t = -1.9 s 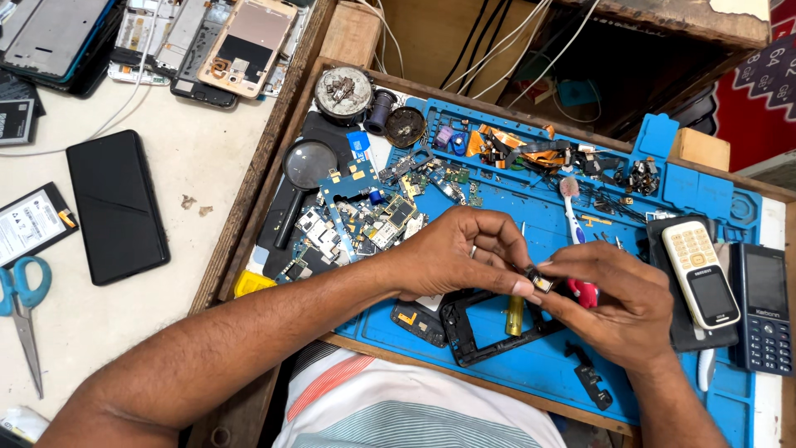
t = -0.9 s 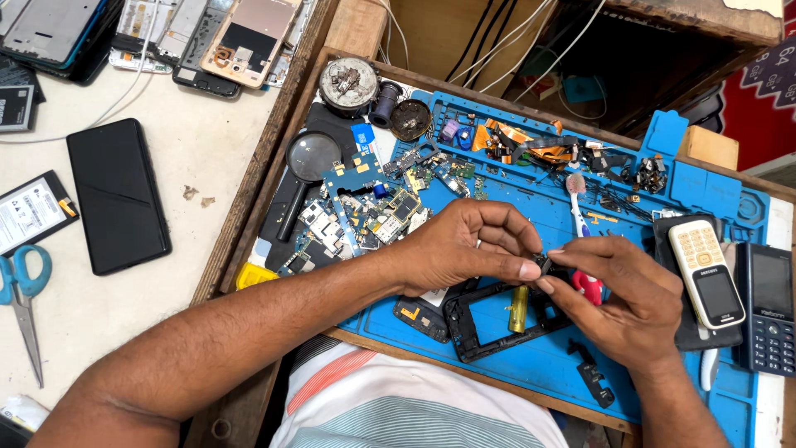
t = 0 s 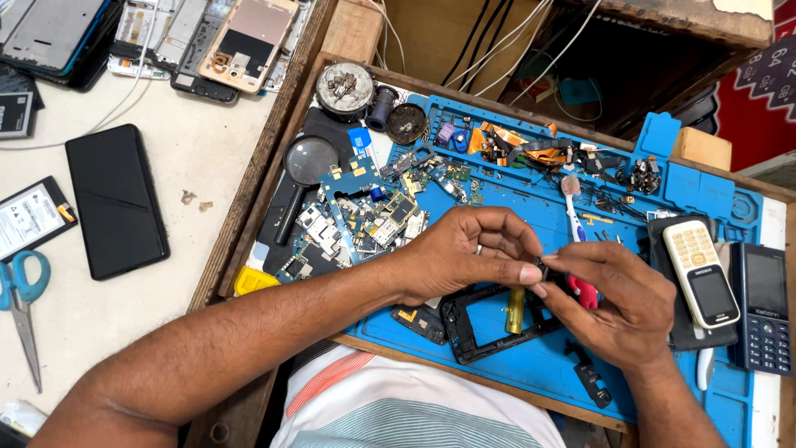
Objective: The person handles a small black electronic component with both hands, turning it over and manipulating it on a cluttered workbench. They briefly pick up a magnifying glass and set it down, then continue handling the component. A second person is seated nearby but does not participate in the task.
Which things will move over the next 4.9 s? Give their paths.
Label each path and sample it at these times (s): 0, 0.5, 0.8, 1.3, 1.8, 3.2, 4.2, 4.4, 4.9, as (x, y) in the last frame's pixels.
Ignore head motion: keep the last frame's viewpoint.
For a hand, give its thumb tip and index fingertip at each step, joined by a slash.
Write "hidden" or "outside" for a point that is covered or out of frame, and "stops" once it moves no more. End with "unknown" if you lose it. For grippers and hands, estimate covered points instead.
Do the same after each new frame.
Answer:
small black electronic component: (541, 269) (539, 262) (544, 273) (545, 275) (540, 278) (542, 274) (536, 273) (537, 270) (531, 246)
left hand: (526, 274)/(535, 258) (521, 267)/(533, 243) (521, 283)/(528, 260) (526, 283)/(532, 260) (527, 282)/(527, 260) (524, 284)/(521, 259) (522, 282)/(510, 254) (523, 281)/(506, 250) (520, 252)/(515, 227)
right hand: (538, 284)/(555, 254) (558, 283)/(580, 254) (546, 292)/(565, 261) (541, 290)/(563, 258) (544, 294)/(558, 265) (542, 292)/(560, 264) (539, 290)/(553, 261) (539, 284)/(552, 258) (565, 268)/(575, 242)

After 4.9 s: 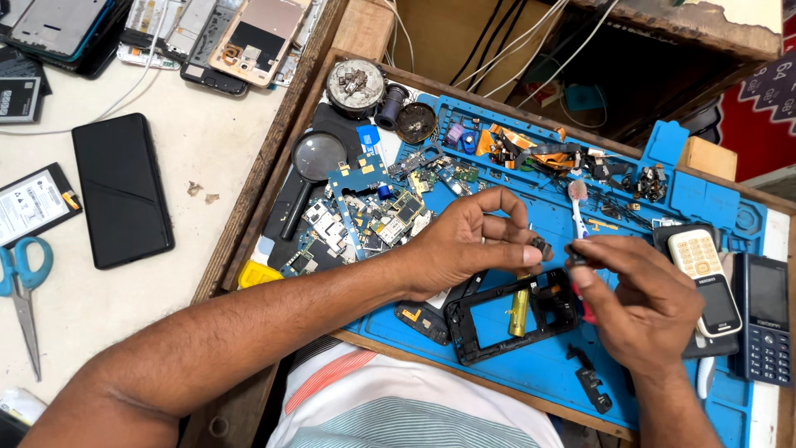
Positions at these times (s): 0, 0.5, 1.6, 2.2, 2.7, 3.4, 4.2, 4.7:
small black electronic component: (541, 248) (547, 250) (544, 265) (547, 272) (515, 267) (481, 261) (486, 263) (489, 267)
left hand: (530, 254)/(525, 229) (532, 262)/(553, 226) (534, 274)/(544, 238) (534, 283)/(542, 245) (483, 272)/(489, 233) (450, 254)/(448, 227) (452, 249)/(454, 234) (454, 253)/(455, 239)
right hand: (573, 271)/(585, 246) (579, 272)/(591, 244) (545, 282)/(563, 255) (542, 292)/(562, 259) (521, 288)/(535, 262) (513, 293)/(524, 268) (523, 295)/(530, 270) (523, 295)/(534, 269)

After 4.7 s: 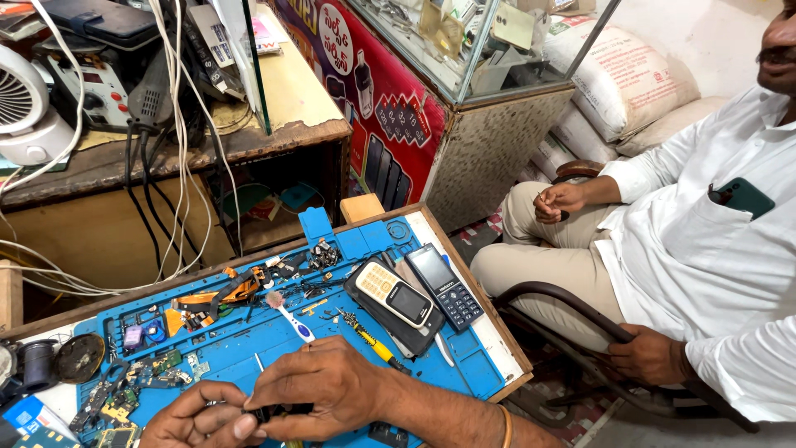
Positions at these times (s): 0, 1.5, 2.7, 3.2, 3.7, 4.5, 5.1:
small black electronic component: (260, 414) (266, 381) (281, 396) stops
left hand: (244, 416)/(241, 402) (256, 401)/(268, 366) (269, 415)/(269, 380) (263, 425)/(262, 376) (265, 422)/(261, 372) (264, 425)/(259, 368) (270, 437)/(262, 375)
right hand: (264, 435)/(257, 407) (282, 400)/(273, 368) (293, 415)/(287, 384) (295, 411)/(287, 382) (294, 409)/(280, 376) (295, 407)/(284, 379) (296, 406)/(287, 378)

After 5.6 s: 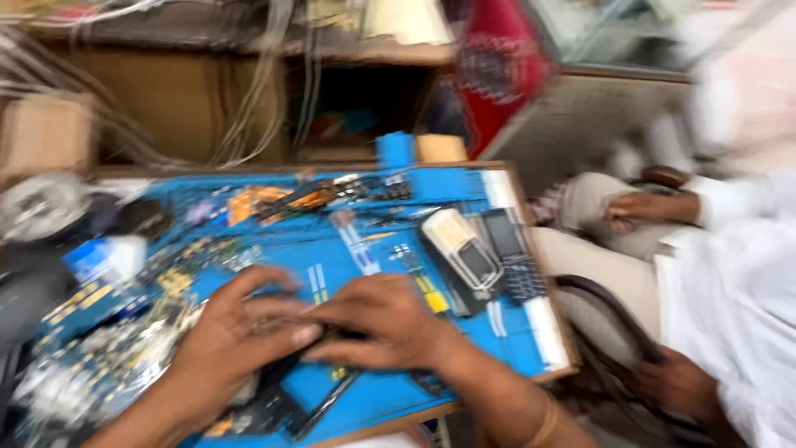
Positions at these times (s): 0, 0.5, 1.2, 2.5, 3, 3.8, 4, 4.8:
small black electronic component: (317, 327) (297, 326) (242, 268) hidden hidden hidden hidden hidden
left hand: (298, 335)/(294, 296) (279, 336)/(275, 294) (232, 288)/(221, 244) (110, 215)/(84, 200) unknown
right hand: (320, 360)/(318, 314) (320, 345)/(317, 321) (406, 286)/(413, 239) (511, 145)/(495, 147) (518, 233)/(514, 208) (527, 231)/(525, 212) (529, 224)/(524, 208) (444, 219)/(437, 200)

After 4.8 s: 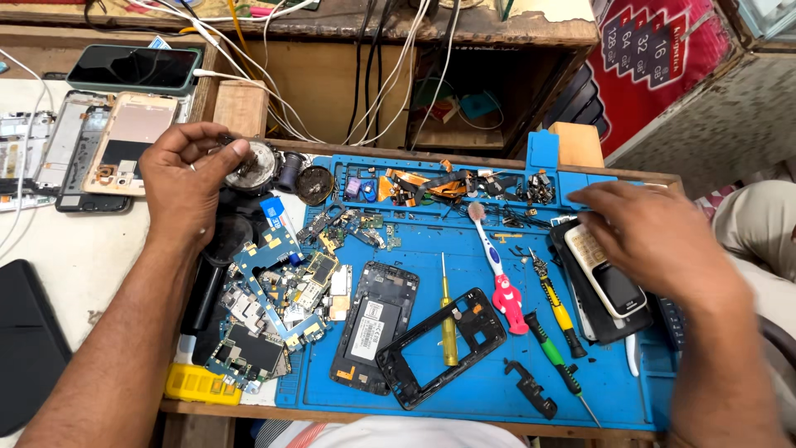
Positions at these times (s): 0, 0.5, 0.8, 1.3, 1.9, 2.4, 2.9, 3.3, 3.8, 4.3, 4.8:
left hand: (240, 148)/(225, 133) (236, 147)/(219, 144) (219, 142)/(202, 141) (209, 130)/(212, 135) (212, 131)/(217, 139) (212, 131)/(217, 140) (213, 131)/(218, 139) stops
right hand: (586, 222)/(579, 201) (563, 201)/(562, 181) (563, 200)/(562, 187) (553, 217)/(541, 210) (534, 225)/(527, 213) (538, 228)/(532, 213) (561, 210)/(560, 199) (581, 186)/(574, 170) (566, 189)/(566, 166) (560, 194)/(557, 178) (542, 195)/(543, 172)

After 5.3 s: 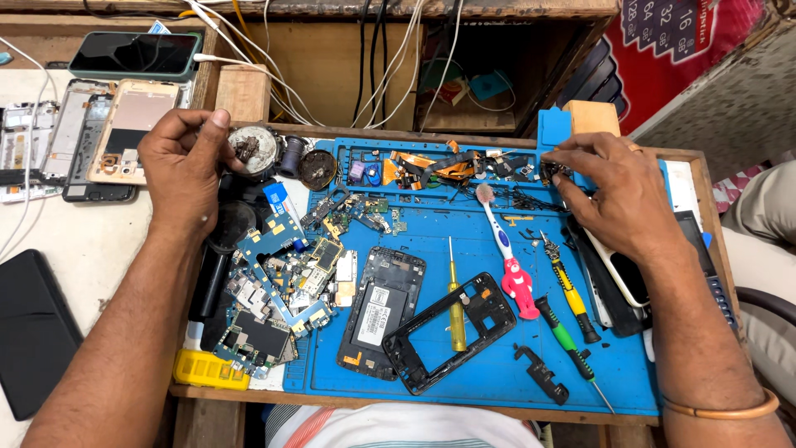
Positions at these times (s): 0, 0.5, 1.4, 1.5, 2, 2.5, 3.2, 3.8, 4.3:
right hand: (558, 181)/(551, 160) (535, 179)/(543, 168) (565, 170)/(569, 156) (563, 169)/(571, 155) (537, 180)/(540, 162) (539, 190)/(537, 169) (543, 189)/(540, 161) (556, 191)/(543, 169) (543, 190)/(541, 176)

